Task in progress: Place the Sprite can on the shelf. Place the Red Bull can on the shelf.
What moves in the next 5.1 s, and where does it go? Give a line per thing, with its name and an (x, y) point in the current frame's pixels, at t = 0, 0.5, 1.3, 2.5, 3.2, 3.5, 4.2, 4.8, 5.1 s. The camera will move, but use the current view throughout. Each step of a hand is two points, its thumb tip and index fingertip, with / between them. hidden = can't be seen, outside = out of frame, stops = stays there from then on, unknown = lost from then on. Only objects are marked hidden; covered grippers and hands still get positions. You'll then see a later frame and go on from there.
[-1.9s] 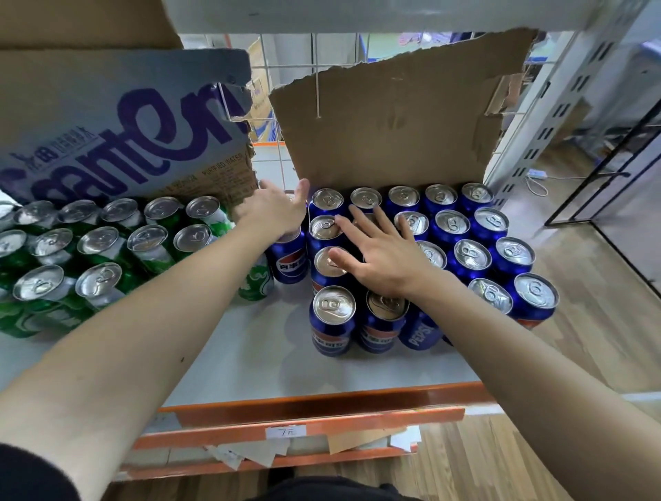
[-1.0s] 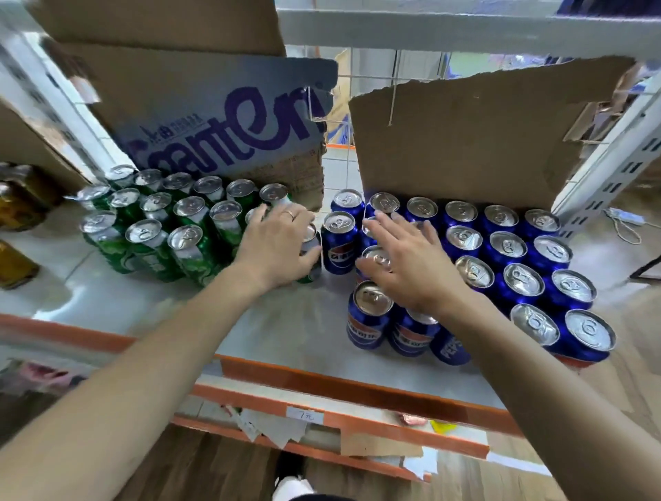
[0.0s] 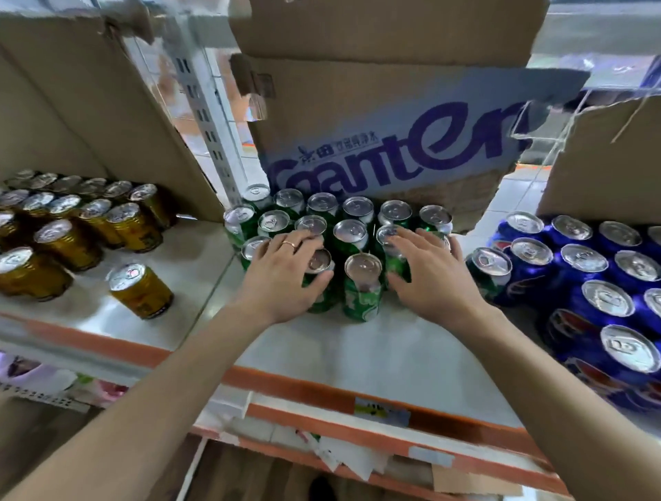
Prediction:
green Sprite can: (485, 274) (469, 292) (390, 287) (336, 258) (336, 258) (336, 258) (332, 273) (343, 277) (343, 277)
green Sprite can: (318, 277) (318, 277) (318, 277) (263, 267) stops
green Sprite can: (362, 286) (362, 286) (362, 286) (362, 286) (333, 278) (301, 274) (307, 275) stops
green Sprite can: (434, 252) (434, 252) (434, 252) (434, 252) (434, 252) (434, 252) (434, 252) (424, 260) (414, 281)
left hand: (330, 270)/(321, 242) (335, 281)/(328, 249) (271, 280)/(269, 243) (237, 273)/(236, 231) (255, 279)/(250, 235) (256, 279)/(249, 240) (254, 275)/(247, 241) (257, 277)/(247, 248) (259, 275)/(246, 249)
right hand: (388, 271)/(389, 230) (474, 278)/(476, 251) (394, 293)/(394, 265) (238, 265)/(256, 238) (315, 275)/(326, 248) (281, 274)/(298, 239) (333, 279)/(341, 252) (412, 267)/(440, 232) (404, 291)/(426, 259)

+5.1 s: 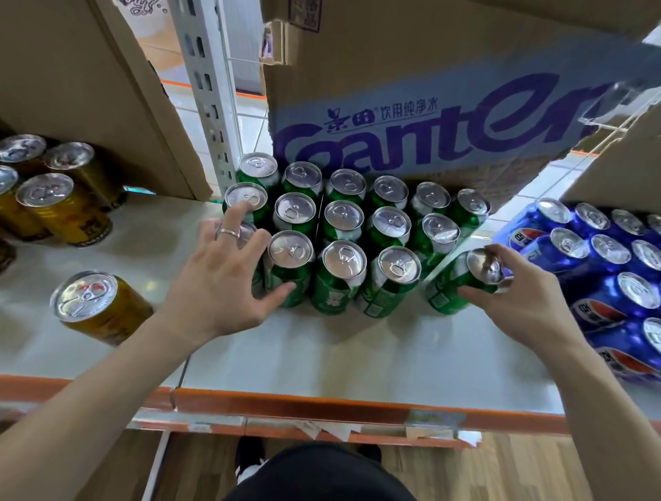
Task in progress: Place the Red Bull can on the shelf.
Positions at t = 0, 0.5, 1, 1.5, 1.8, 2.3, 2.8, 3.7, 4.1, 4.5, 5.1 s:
green Sprite can: (466, 281) (436, 285) stops
left hand: (291, 285)/(260, 247) (233, 236)/(213, 209) (209, 207)/(233, 216) (319, 299)/(232, 239) (341, 291)/(252, 238) (225, 188)/(270, 199) (226, 191)/(255, 196) (313, 287)/(266, 231) (342, 294)/(268, 237) (330, 297)/(260, 238) (319, 311)/(310, 241)
right hand: (458, 292)/(478, 256) (483, 256)/(463, 252) (473, 251)/(475, 238) (379, 311)/(474, 266) (363, 302)/(453, 258) (493, 214)/(471, 205) (485, 213)/(460, 208) (385, 298)/(440, 250) (367, 306)/(449, 262) (375, 303)/(454, 259) (349, 310)/(375, 259)

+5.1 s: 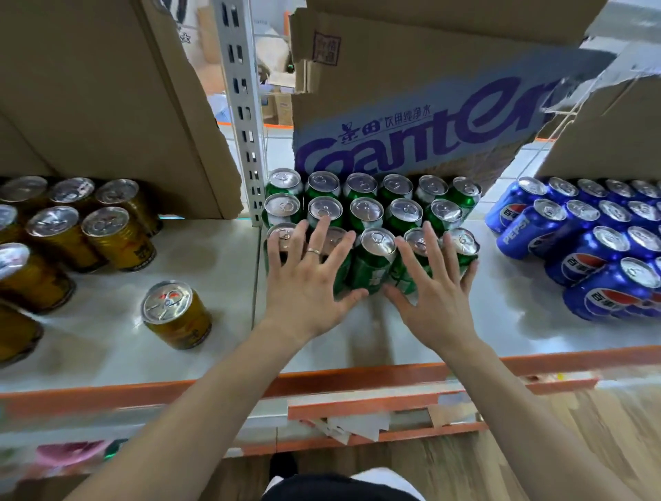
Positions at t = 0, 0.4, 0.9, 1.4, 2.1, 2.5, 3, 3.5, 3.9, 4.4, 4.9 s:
left hand: (362, 289)/(344, 233) (327, 310)/(298, 251) (113, 455)/(58, 373) outside outside outside outside outside outside outside outside
right hand: (386, 286)/(399, 241) (353, 286)/(363, 235) (150, 420)/(149, 332) outside outside outside outside outside outside outside outside

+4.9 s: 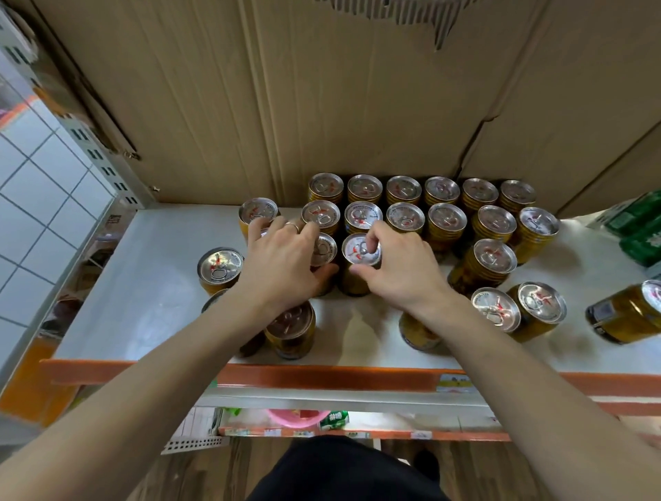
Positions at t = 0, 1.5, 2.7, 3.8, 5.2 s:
gold Red Bull can: (627, 312) (627, 312) (626, 313) (531, 268) (538, 265)
gold Red Bull can: (536, 310) (540, 310) (495, 261) stops
gold Red Bull can: (219, 307) (219, 307) (219, 307) hidden (231, 322)
gold Red Bull can: (484, 265) (490, 263) (455, 265) (452, 260) (452, 260)
left hand: (336, 265)/(311, 238) (464, 280)/(528, 256) (465, 270)/(469, 240) (338, 182)/(301, 196) (245, 325)/(232, 293)
right hand: (347, 266)/(371, 249) (549, 339)/(527, 274) (624, 312)/(631, 273) (562, 216)/(529, 220) (303, 340)/(295, 290)

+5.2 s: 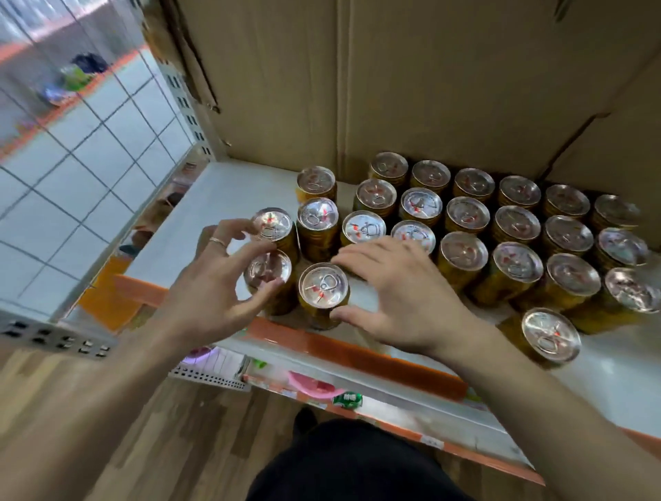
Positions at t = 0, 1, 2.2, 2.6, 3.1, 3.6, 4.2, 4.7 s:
gold Red Bull can: (541, 337) (541, 337) (532, 343) (533, 344) (516, 330) (510, 320) (498, 325) (498, 325)
gold Red Bull can: (322, 294) (401, 294) (429, 258) (466, 308) (437, 305) (455, 312) stops
gold Red Bull can: (270, 280) (346, 278) (398, 295) stops
gold Red Bull can: (274, 230) (274, 230) (274, 230) (274, 230) (274, 230) (350, 275) (344, 281) (344, 281)
gold Red Bull can: (318, 226) (318, 226) (318, 226) (318, 226) (318, 226) (318, 226) (312, 222) (242, 255)
gold Red Bull can: (316, 185) (316, 185) (316, 185) (316, 185) (316, 185) (316, 185) (316, 185) (310, 199)
left hand: (281, 285)/(276, 253) (345, 280)/(329, 269) (496, 315)/(440, 263) (507, 353)/(471, 316) (452, 338)/(446, 297) (383, 278)/(359, 220) (323, 243)/(309, 216) (257, 287)/(236, 247)
right hand: (333, 313)/(335, 263) (396, 308)/(430, 306) (531, 365)/(550, 337) (540, 368)/(555, 343) (522, 363)/(543, 343) (527, 325)/(539, 319) (375, 223)/(379, 217) (297, 206)/(305, 167)

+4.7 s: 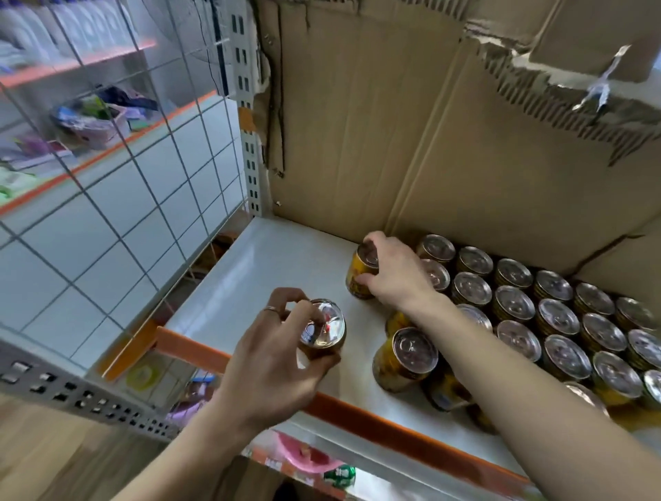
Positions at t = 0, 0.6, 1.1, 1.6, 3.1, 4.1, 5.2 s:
gold Red Bull can: (320, 329) (489, 328) outside outside outside stops
gold Red Bull can: (365, 270) (573, 319) outside outside outside stops
left hand: (339, 366)/(322, 322) (523, 368)/(483, 312) outside outside (401, 291)/(410, 289) (522, 450)/(544, 389) (474, 399)/(478, 348)
right hand: (355, 276)/(365, 241) (546, 348)/(560, 304) outside outside outside (567, 485)/(576, 399) (591, 458)/(623, 391)

